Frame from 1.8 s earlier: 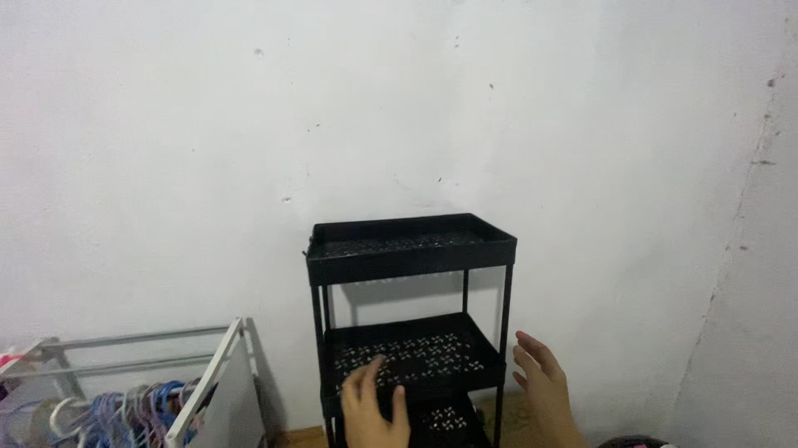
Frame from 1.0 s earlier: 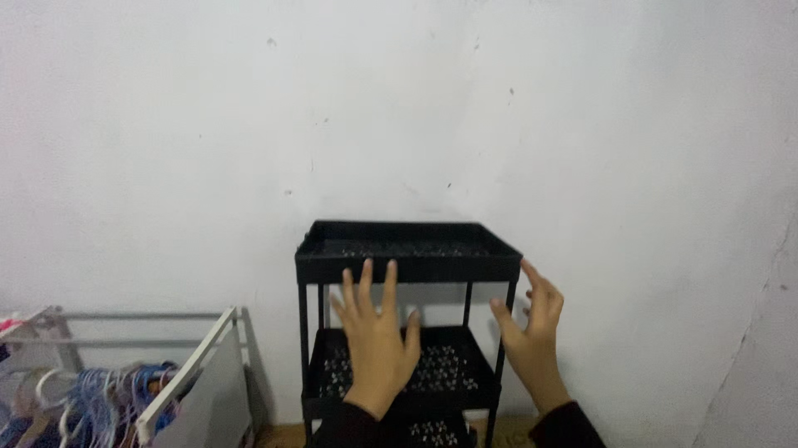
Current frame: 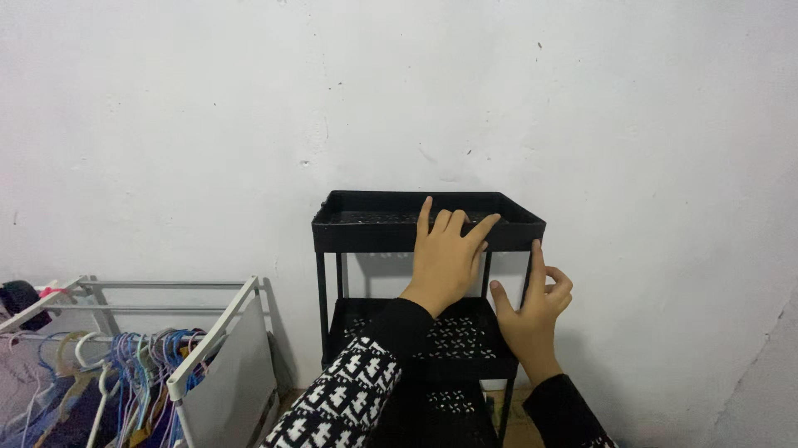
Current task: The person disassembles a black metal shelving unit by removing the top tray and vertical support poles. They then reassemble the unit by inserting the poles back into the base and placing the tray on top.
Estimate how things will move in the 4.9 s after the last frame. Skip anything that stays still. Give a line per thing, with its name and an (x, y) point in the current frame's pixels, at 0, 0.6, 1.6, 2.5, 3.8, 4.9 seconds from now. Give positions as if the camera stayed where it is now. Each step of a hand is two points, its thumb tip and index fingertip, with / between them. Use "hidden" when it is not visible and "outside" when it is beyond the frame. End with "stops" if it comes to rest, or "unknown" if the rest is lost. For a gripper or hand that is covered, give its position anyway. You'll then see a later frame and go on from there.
black perforated shelf tray: (426, 221) (422, 222) (419, 221) (417, 224) (400, 232) (383, 241)
black support pole: (524, 299) (521, 302) (519, 302) (519, 304) (508, 308) (508, 308)
left hand: (483, 242)/(496, 215) (507, 237)/(503, 223) (518, 226)/(511, 222) (513, 237)/(508, 230) (311, 270)/(300, 227) (297, 262)/(314, 266)
right hand: (492, 287)/(535, 247) (530, 272)/(520, 268) (529, 249)/(514, 266) (536, 250)/(518, 268) (353, 275)/(386, 230) (284, 254)/(296, 236)

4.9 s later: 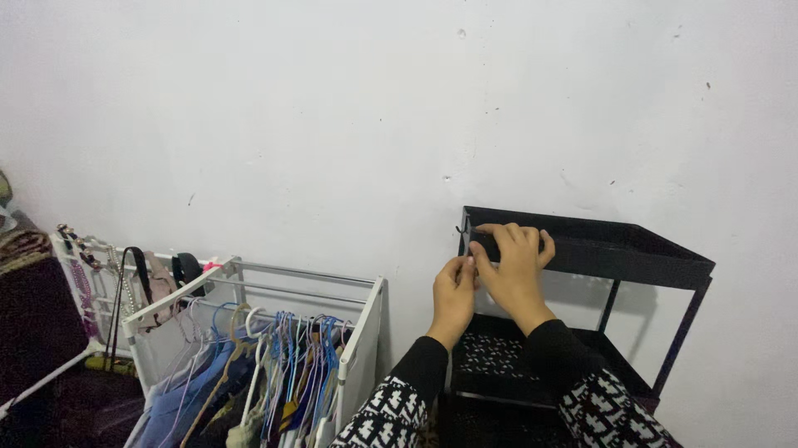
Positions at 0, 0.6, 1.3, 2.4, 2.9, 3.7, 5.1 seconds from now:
black perforated shelf tray: (581, 248) (578, 243) (582, 245) (602, 252) (602, 252) (554, 248) (561, 247)
left hand: (471, 259)/(478, 265) (467, 256)/(457, 249) (476, 251)/(462, 246) (483, 280)/(458, 256) (486, 288)/(458, 259) (446, 253)/(448, 236) (467, 244)/(464, 230)
right hand: (472, 249)/(480, 233) (467, 243)/(482, 237) (472, 242)/(486, 231) (506, 275)/(511, 248) (502, 279)/(507, 248) (461, 242)/(472, 219) (469, 231)/(483, 227)

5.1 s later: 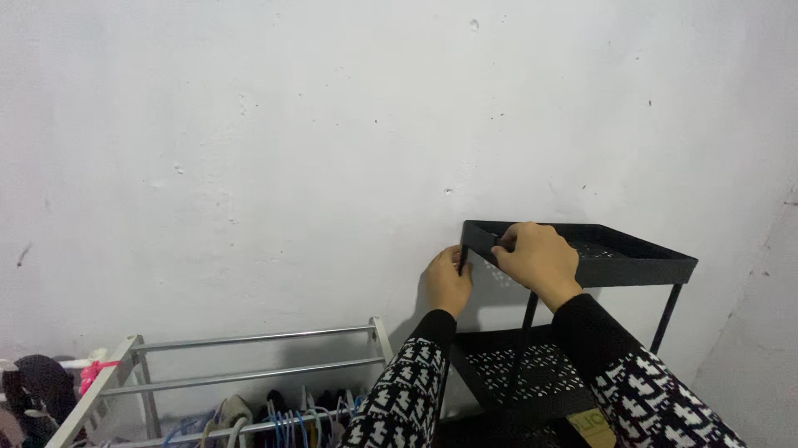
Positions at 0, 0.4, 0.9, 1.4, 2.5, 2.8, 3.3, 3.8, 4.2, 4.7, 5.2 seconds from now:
black perforated shelf tray: (574, 253) (571, 254) (574, 254) (577, 255) (588, 246) (596, 248) (589, 251) (574, 248) (570, 252) (559, 248) (565, 251)
left hand: (468, 264)/(460, 249) (466, 258)/(458, 249) (462, 258)/(458, 245) (464, 261)/(460, 237) (477, 261)/(467, 228) (486, 234)/(480, 211) (657, 230)/(646, 222) (713, 241)/(695, 232) (697, 236)/(669, 230) (649, 240)/(621, 233) (649, 240)/(621, 240)
right hand: (498, 253)/(506, 246) (499, 251)/(505, 246) (499, 250)/(503, 245) (503, 245)/(509, 244) (517, 233)/(519, 229) (528, 227)/(537, 225) (654, 227)/(651, 225) (721, 235)/(707, 238) (695, 250)/(668, 250) (643, 251)/(620, 251) (620, 255)/(597, 254)

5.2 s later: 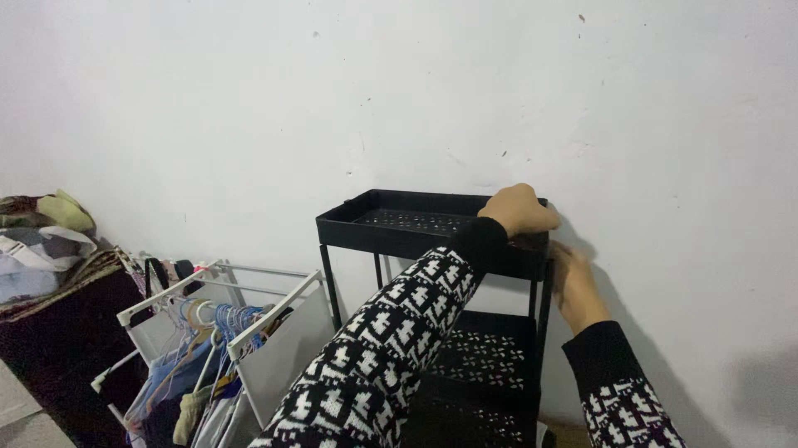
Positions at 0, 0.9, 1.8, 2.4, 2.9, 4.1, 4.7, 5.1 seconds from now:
black perforated shelf tray: (436, 228) (431, 233) (473, 264) (476, 276) (481, 274) (473, 284) (488, 259) (482, 250)
left hand: (552, 221)/(531, 221) (552, 228)/(532, 225) (555, 204)/(535, 203) (543, 219)/(523, 223) (545, 217)/(534, 232) (408, 293)/(392, 262) (409, 252)/(402, 240) (400, 245)/(394, 218)
right hand: (555, 243)/(538, 240) (546, 238)/(538, 229) (528, 256)/(531, 249) (562, 226)/(558, 237) (552, 205)/(541, 233) (533, 239)/(538, 246) (563, 203)/(574, 207) (565, 198)/(576, 195)

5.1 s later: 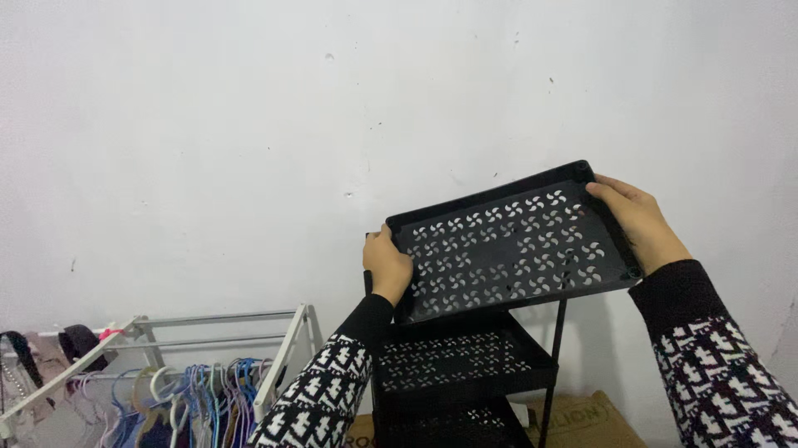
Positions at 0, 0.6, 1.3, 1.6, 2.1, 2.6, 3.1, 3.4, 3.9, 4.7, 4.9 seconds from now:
black perforated shelf tray: (501, 248) (531, 266) outside outside outside outside outside outside outside outside outside
left hand: (398, 254)/(384, 225) (418, 257)/(405, 223) (514, 403)/(497, 344) outside/(510, 440) outside outside outside outside outside outside outside
right hand: (591, 189)/(589, 184) (653, 213)/(651, 203) outside outside outside outside outside outside outside outside outside

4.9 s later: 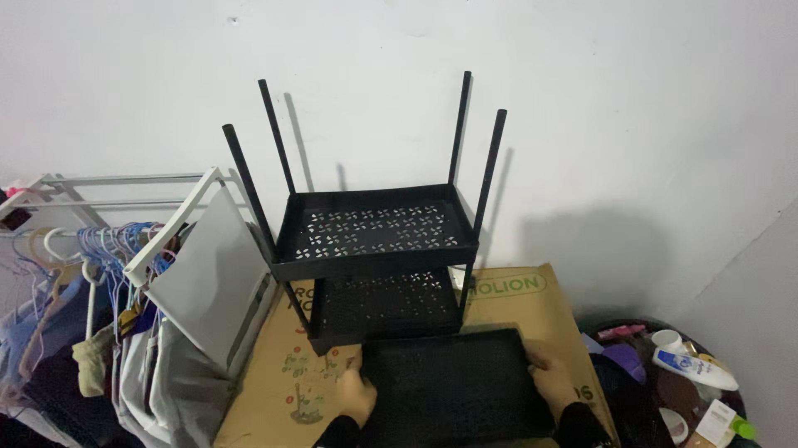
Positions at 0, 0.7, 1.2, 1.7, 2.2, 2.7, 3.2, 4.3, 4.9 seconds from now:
black perforated shelf tray: (451, 386) (488, 374) (507, 342) (513, 328) (520, 328) (515, 334) stops
left hand: (361, 379)/(357, 353) (401, 393)/(394, 384) (450, 388)/(440, 365) (473, 381)/(467, 366) (473, 340)/(462, 314) (466, 236)/(435, 192) (457, 248)/(455, 215) (444, 259)/(462, 240) (448, 253)/(455, 251)
right hand: (530, 366)/(527, 351) (558, 356)/(587, 343) (540, 357)/(547, 328) (559, 355)/(550, 321) (539, 303)/(554, 286) (519, 200)/(513, 179) (485, 200)/(487, 174) (475, 255)/(478, 234) (483, 209)/(468, 206)

